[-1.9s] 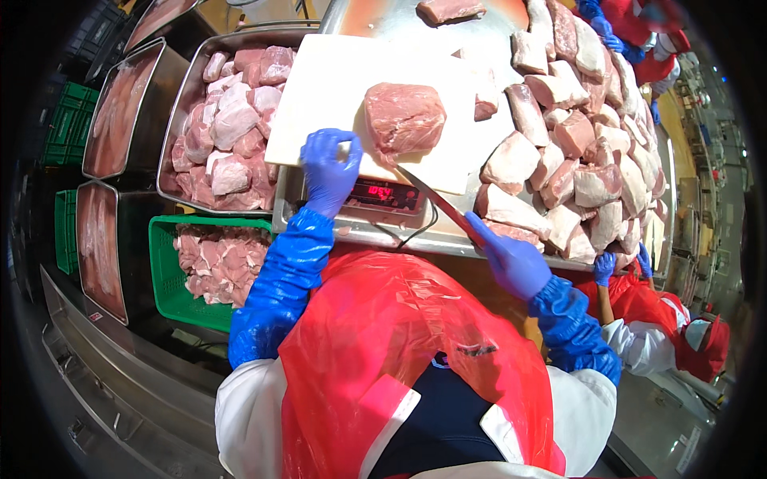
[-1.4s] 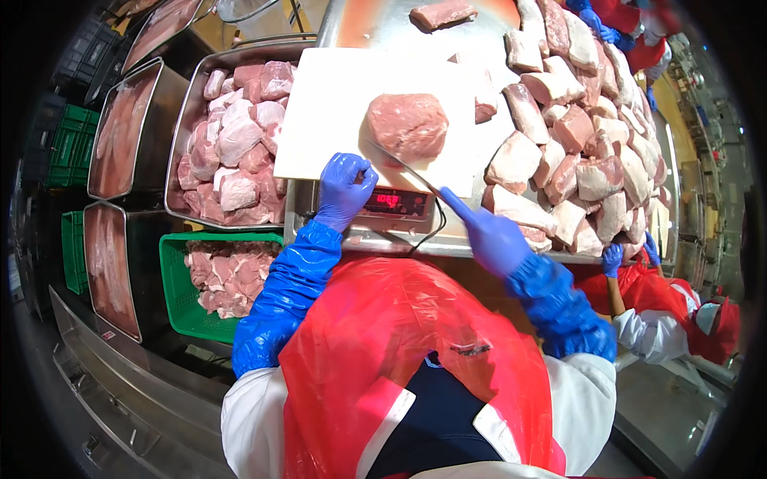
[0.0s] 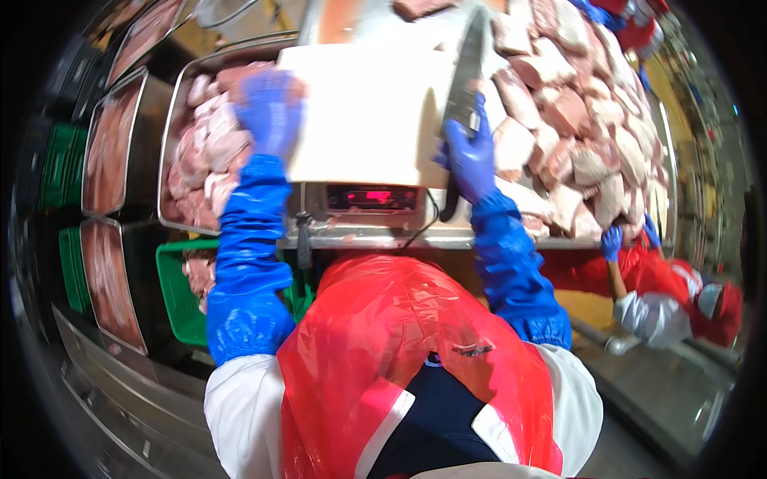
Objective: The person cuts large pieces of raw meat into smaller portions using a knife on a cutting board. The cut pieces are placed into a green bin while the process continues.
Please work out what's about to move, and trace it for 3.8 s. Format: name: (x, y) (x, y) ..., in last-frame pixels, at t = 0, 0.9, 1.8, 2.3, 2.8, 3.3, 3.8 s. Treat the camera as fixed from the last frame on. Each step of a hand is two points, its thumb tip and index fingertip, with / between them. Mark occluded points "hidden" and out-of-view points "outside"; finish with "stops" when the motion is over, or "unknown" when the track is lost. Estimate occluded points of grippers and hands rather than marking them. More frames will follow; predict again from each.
large black-handled knife: (463, 105) (561, 115) (443, 142) (443, 113) (432, 147) (429, 216) (357, 165)
short round pork chunk: (261, 89) (202, 104) stops
long fat-capped pork loin piece: (524, 201) (505, 97) (391, 114) (393, 115) (392, 123) stops
left hand: (294, 94)/(290, 77) (458, 107)/(456, 72) (320, 116)/(331, 113) (353, 163)/(348, 144) (355, 186)/(360, 160) (339, 171)/(336, 166) (340, 167)/(334, 163)
right hand: (448, 126)/(463, 103) (558, 116)/(547, 104) (436, 177)/(433, 174) (436, 78)/(434, 82) (434, 195)/(438, 193) (472, 247)/(452, 214) (399, 234)/(372, 179)

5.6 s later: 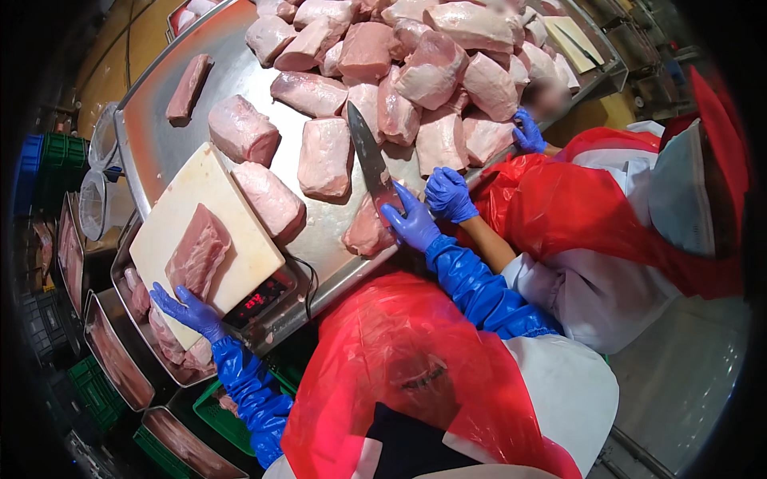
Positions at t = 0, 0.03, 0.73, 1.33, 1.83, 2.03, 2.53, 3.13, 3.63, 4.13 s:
large black-handled knife: (376, 171) (376, 171) (378, 152) (273, 211) (284, 199) (262, 172) (224, 180) (212, 214) (294, 222) (254, 224)
long fat-capped pork loin piece: (199, 251) (199, 251) (199, 251) (199, 251) (199, 251) (199, 251) (199, 251) (197, 257) (182, 250) (150, 278)
left hand: (177, 287)/(155, 284) (177, 288)/(155, 286) (178, 296)/(154, 294) (161, 364)/(147, 349) (166, 306)/(156, 291) (166, 309)/(155, 294) (167, 302)/(168, 283) (183, 284)/(148, 263) (160, 256)/(171, 237) (151, 293)/(130, 261)
right hand: (383, 210)/(390, 181) (382, 211)/(390, 182) (384, 196)/(395, 167) (279, 253)/(289, 207) (295, 235)/(296, 222) (274, 205)/(278, 202) (226, 200)/(226, 193) (204, 210)/(203, 204) (298, 239)/(289, 233) (257, 244)/(257, 239)

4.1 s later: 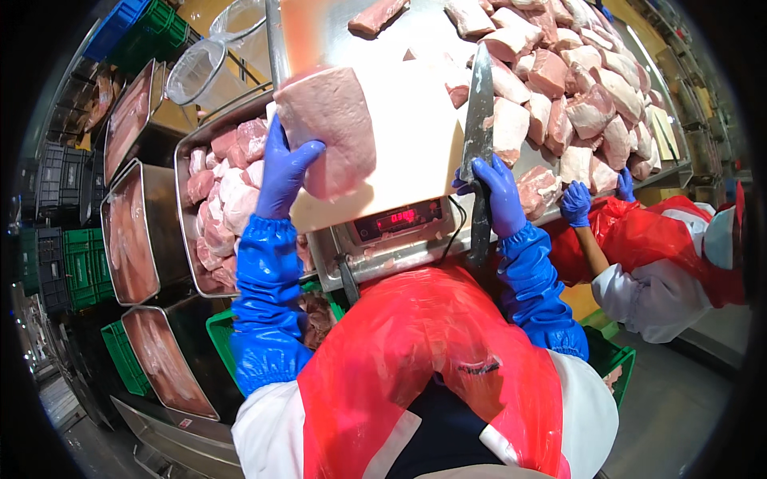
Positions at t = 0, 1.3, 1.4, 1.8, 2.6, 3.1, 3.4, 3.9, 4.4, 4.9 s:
large black-handled knife: (479, 144) (399, 135) (448, 130) (410, 145) (477, 118) (418, 151) (397, 105) (353, 160) (381, 127) (445, 146)
long fat-capped pork loin piece: (328, 129) (320, 165) (335, 167) (359, 171) (385, 155) (375, 172) (368, 170) (349, 184) stops
left hand: (321, 144)/(304, 102) (343, 132)/(337, 110) (320, 136)/(304, 112) (328, 167)/(317, 157) (370, 154)/(365, 116) (400, 158)/(405, 146) (395, 159)/(405, 149) (290, 140)/(338, 114) (243, 326)/(236, 321) (274, 179)/(263, 159)
right hand: (478, 160)/(465, 158) (385, 110)/(381, 109) (443, 107)/(434, 108) (406, 132)/(399, 132) (469, 127)/(464, 131) (436, 200)/(435, 156) (405, 135)/(407, 97) (378, 186)/(362, 137) (366, 117)/(373, 67) (442, 153)/(453, 116)

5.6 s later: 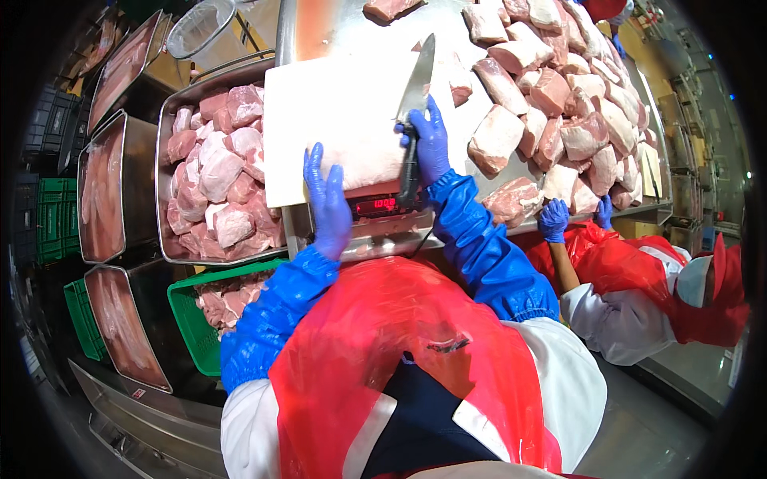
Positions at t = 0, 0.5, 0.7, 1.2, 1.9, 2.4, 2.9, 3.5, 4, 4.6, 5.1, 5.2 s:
large black-handled knife: (415, 108) (479, 124) (475, 108) (376, 66) (492, 97) (380, 98) (410, 96) (423, 120) (423, 120) (423, 120) (403, 107) (400, 110)
long fat-capped pork loin piece: (366, 162) (365, 119) (357, 125) (353, 126) (363, 130) (345, 133) (363, 121) (483, 100) (683, 119) hidden hidden hidden
left hand: (330, 168)/(318, 148) (386, 169)/(384, 131) (347, 204)/(338, 168) (321, 157)/(333, 146) (256, 183)/(244, 158) (313, 134)/(290, 114) (367, 149)/(361, 107) (413, 86)/(409, 99) (441, 97)/(432, 88) (428, 95)/(432, 83) (360, 254)/(369, 210) (365, 254)/(370, 213)
right hand: (412, 113)/(419, 93) (465, 143)/(489, 119) (467, 128)/(486, 101) (372, 69)/(374, 48) (489, 106)/(498, 86) (372, 89)/(368, 68) (418, 118)/(424, 98) (500, 103)/(471, 86) (691, 136)/(682, 112) (683, 142)/(677, 127) (397, 156)/(398, 108) (411, 160)/(414, 113)

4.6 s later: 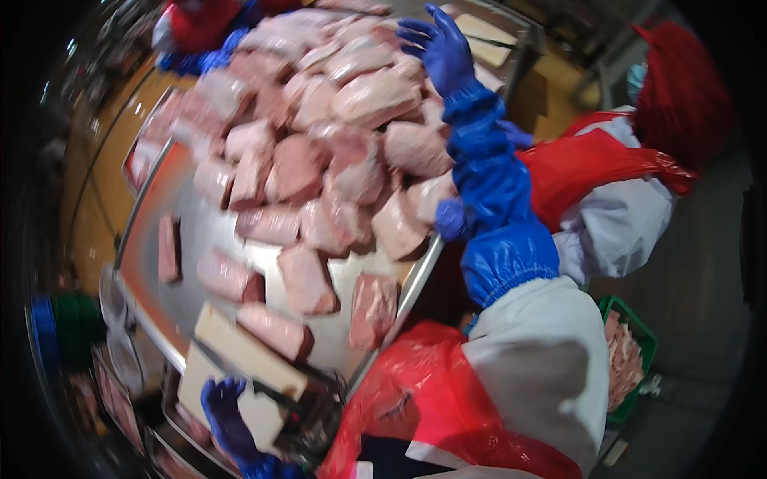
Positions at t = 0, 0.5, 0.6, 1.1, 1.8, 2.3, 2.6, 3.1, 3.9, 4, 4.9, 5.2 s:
large black-handled knife: (252, 383) (234, 361) (237, 359) (319, 180) (293, 223) (243, 343) (262, 339) (291, 365) (227, 352) (225, 356) (222, 351) (230, 370)
thick pink pork loin piece: (356, 165) (356, 165) (356, 165) (350, 158) (218, 346) (240, 375) (232, 386) (241, 370) (250, 388) (248, 397) (230, 401) (230, 401)
left hand: (211, 412)/(211, 379) outside/(276, 444) (285, 478)/(280, 442) (341, 198)/(327, 176) (245, 365)/(217, 340) (238, 394)/(223, 381) (227, 430)/(217, 418) (206, 361)/(203, 354) (227, 400)/(220, 381) (228, 406)/(219, 388) (226, 432)/(219, 424) (230, 443)/(223, 437)
right hand: (439, 14)/(420, 5) (266, 385)/(232, 367) (276, 376)/(244, 350) (377, 248)/(360, 220) (334, 270)/(319, 249) (253, 360)/(243, 340) (297, 365)/(280, 346) (321, 386)/(299, 370) (261, 378)/(245, 351) (264, 382)/(247, 359) (251, 378)/(239, 360) (258, 402)/(248, 372)

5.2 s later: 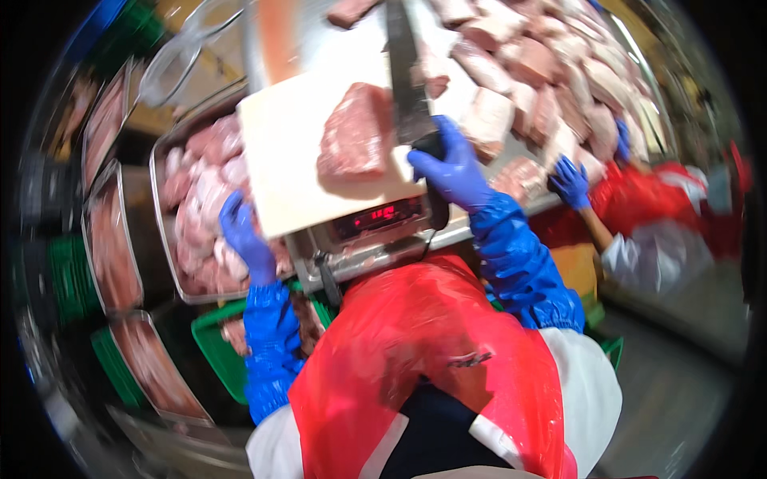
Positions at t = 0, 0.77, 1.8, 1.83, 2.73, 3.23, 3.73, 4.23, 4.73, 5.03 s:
large black-handled knife: (412, 102) (502, 119) (389, 141) (377, 146) (349, 133) (420, 171) (320, 148) (320, 143) (320, 155) (434, 184)
small pork trimming: hidden hidden hidden hidden hidden hidden (325, 171) (322, 168) (327, 172) (211, 319)
left hand: (243, 209)/(239, 196) (375, 169)/(377, 139) (306, 269)/(299, 261) (305, 271)/(299, 263) (375, 186)/(373, 179) (364, 176)/(362, 176) (353, 197)/(347, 194) (336, 193)/(326, 182) (328, 193)/(320, 189) (225, 321)/(219, 316)
right hand: (407, 156)/(413, 125) (496, 152)/(493, 146) (435, 193)/(423, 176) (427, 196)/(414, 178) (392, 160)/(373, 114) (496, 178)/(453, 162) (384, 175)/(349, 142) (347, 179)/(328, 126) (401, 195)/(354, 161) (511, 201)/(473, 180)

